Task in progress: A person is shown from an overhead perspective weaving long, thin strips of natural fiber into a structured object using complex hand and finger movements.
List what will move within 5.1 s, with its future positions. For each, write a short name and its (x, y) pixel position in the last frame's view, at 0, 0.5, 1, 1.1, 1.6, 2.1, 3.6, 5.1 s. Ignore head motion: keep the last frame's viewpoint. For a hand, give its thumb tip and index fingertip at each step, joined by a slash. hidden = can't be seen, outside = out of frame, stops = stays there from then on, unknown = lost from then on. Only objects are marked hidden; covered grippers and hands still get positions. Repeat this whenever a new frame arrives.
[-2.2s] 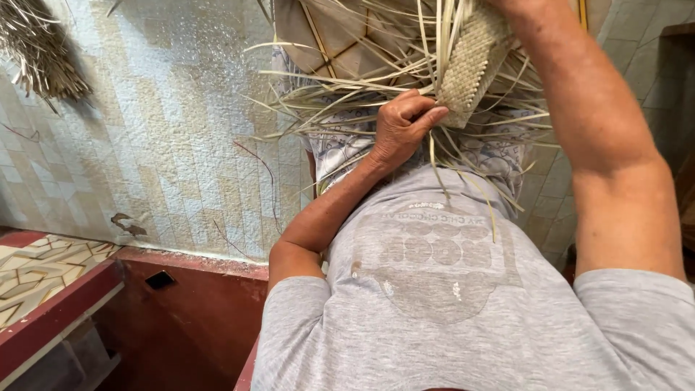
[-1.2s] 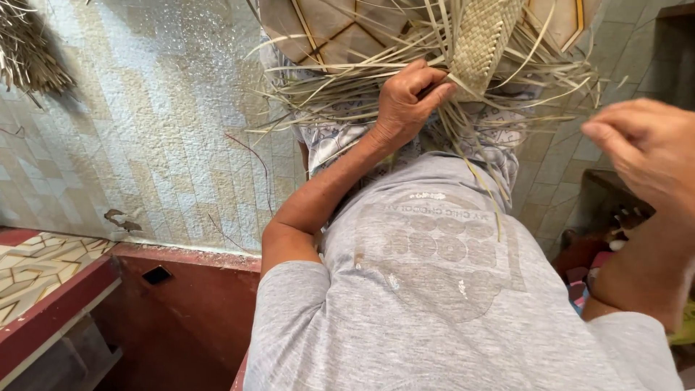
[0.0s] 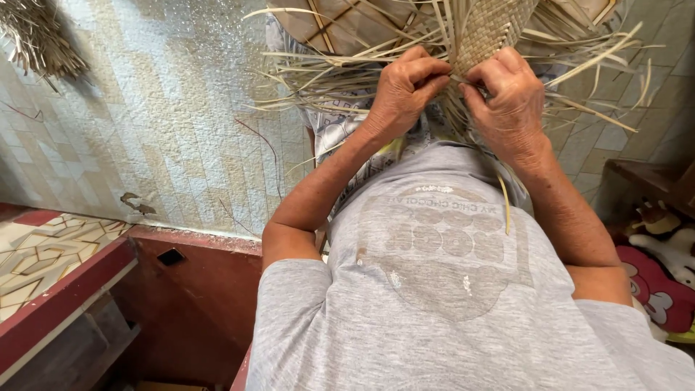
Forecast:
partly woven straw piece with loose strips: (481, 38) (492, 29) (477, 49) (485, 33) (484, 17) (492, 41) (491, 4) (501, 32)
left hand: (448, 80)/(451, 74) (453, 78)/(455, 78) (452, 72)/(443, 87) (451, 72)/(448, 82) (456, 73)/(455, 75) (457, 67)/(450, 79) (449, 52)/(446, 47) (419, 69)/(422, 70)
right hand: (465, 82)/(472, 82) (473, 69)/(451, 63) (506, 43)/(493, 37) (476, 61)/(465, 53) (462, 58)/(466, 58) (489, 141)/(496, 145) (467, 54)/(449, 38) (460, 90)/(484, 94)

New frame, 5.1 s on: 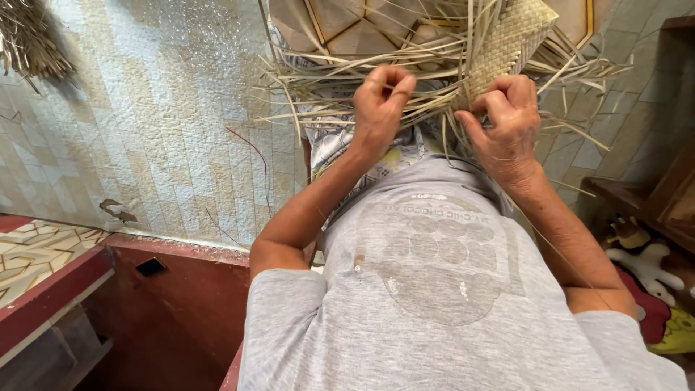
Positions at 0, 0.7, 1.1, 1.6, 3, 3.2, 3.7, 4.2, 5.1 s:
partly woven straw piece with loose strips: (497, 56) (487, 61) (488, 58) (478, 39) (494, 61) (492, 65) (498, 53) (474, 77) (499, 53)
left hand: (421, 86)/(423, 87) (449, 89)/(447, 88) (445, 94)/(455, 91) (444, 88)/(454, 90) (462, 96)/(460, 93) (459, 95)/(460, 86) (458, 98)/(450, 102) (451, 90)/(440, 100) (462, 79)/(452, 90)
right hand: (458, 107)/(481, 112) (462, 105)/(471, 110) (481, 98)/(477, 95) (450, 76)/(451, 76) (468, 111)/(477, 111) (473, 115)/(473, 116) (478, 91)/(462, 74) (501, 78)/(473, 65) (484, 99)/(514, 87)

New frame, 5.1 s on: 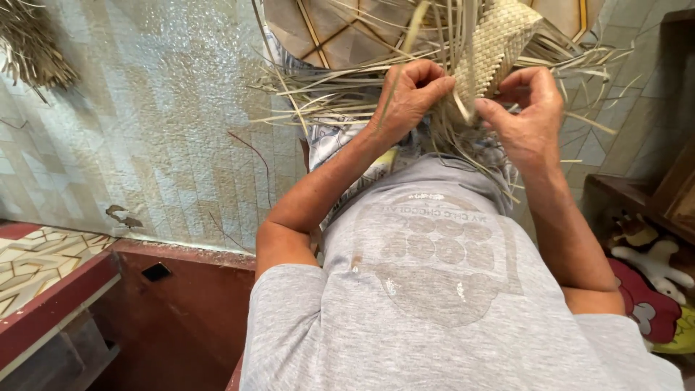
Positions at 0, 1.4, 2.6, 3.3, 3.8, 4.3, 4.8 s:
partly woven straw piece with loose strips: (489, 52) (470, 26) (474, 7) (460, 51) (473, 43) (466, 52) (471, 50)
left hand: (453, 79)/(444, 90) (444, 56)/(440, 56) (440, 60)/(433, 56) (426, 42)/(431, 60) (424, 112)/(417, 120) (425, 88)/(427, 84) (428, 88)/(431, 89)
right hand: (476, 98)/(505, 85) (454, 78)/(450, 77) (448, 53)/(435, 43) (476, 51)/outside (427, 97)/(449, 101) (438, 98)/(441, 103) (448, 95)/(427, 81)

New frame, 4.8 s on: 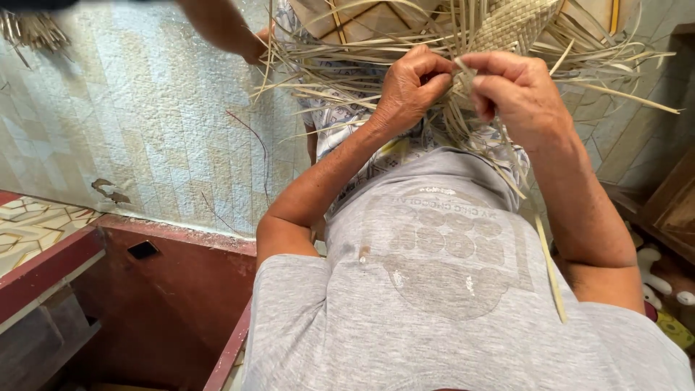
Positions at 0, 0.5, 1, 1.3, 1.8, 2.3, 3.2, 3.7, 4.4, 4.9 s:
partly woven straw piece with loose strips: (502, 38) (483, 54) (509, 27) (508, 40) (506, 29) (512, 19) outside (513, 12) (509, 44) (503, 45)
left hand: (452, 75)/(454, 77) (451, 72)/(448, 80) (461, 72)/(458, 81) (463, 71)/(452, 85) (467, 72)/(458, 79) (477, 57)/(472, 58) (467, 57)/(467, 60) (476, 55)/(453, 75) (474, 63)/(461, 76) (454, 30)/(446, 42)
right hand: (474, 84)/(453, 67) (488, 61)/(478, 31) (465, 76)/(476, 84) (476, 97)/(477, 89) (471, 83)/(479, 84) (488, 64)/(482, 61) (476, 50)/(490, 51) (478, 82)/(478, 77) (464, 93)/(484, 104) (470, 87)/(479, 99)

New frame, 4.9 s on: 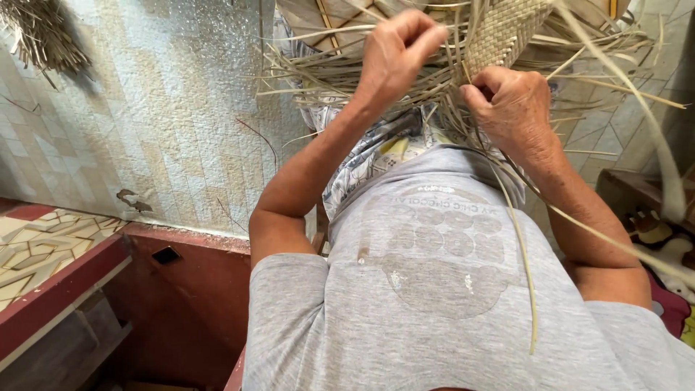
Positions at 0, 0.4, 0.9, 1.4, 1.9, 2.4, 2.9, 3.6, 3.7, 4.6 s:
partly woven straw piece with loose strips: (497, 41) (496, 43) (495, 40) (496, 43) (494, 44) (492, 44) (495, 58) (500, 51) stops
left hand: (444, 31)/(437, 43) (453, 62)/(448, 69) (462, 49)/(447, 60) (458, 55)/(438, 61) (461, 51)/(444, 64) (456, 73)/(453, 77) (461, 78)/(456, 82) (459, 76)/(456, 83) (462, 78)/(458, 85) (469, 58)/(464, 64)
right hand: (466, 86)/(476, 97) (468, 88)/(476, 101) (467, 83)/(464, 98) (444, 98)/(435, 78) (488, 63)/(493, 63) (497, 62)/(500, 65) (561, 71)/(556, 61) (468, 95)/(473, 94) (469, 99)/(473, 98) (466, 118)/(470, 140)

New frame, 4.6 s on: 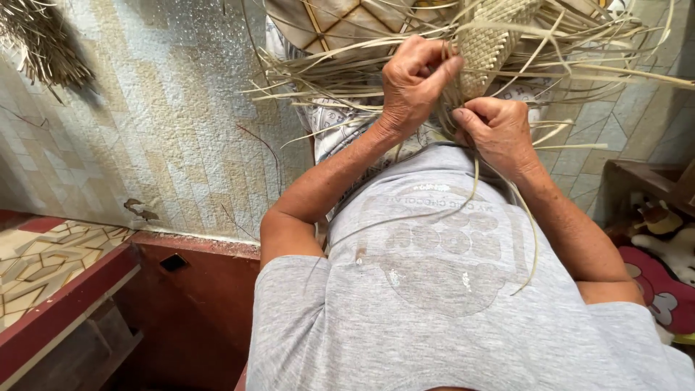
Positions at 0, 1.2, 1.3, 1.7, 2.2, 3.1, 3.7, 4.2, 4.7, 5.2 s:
partly woven straw piece with loose strips: (489, 49) (477, 52) (478, 50) (485, 42) (487, 25) (499, 1) (470, 13) (461, 33) (494, 22) (478, 25)
left hand: (454, 54)/(449, 60) (415, 81)/(419, 77) (430, 71)/(430, 74) (453, 67)/(429, 86) (464, 35)/(447, 46) (462, 33)/(453, 33) (448, 33)/(440, 23) (445, 12)/(439, 44) (435, 56)/(431, 43) (450, 275)/(562, 291)
right hand: (456, 114)/(461, 136) (450, 114)/(456, 130) (451, 115)/(455, 130) (449, 112)/(455, 130) (456, 84)/(464, 94) (463, 47)/(471, 34) (455, 41)/(460, 32) (452, 48)/(447, 14) (456, 71)/(470, 74) (453, 64)/(466, 69)

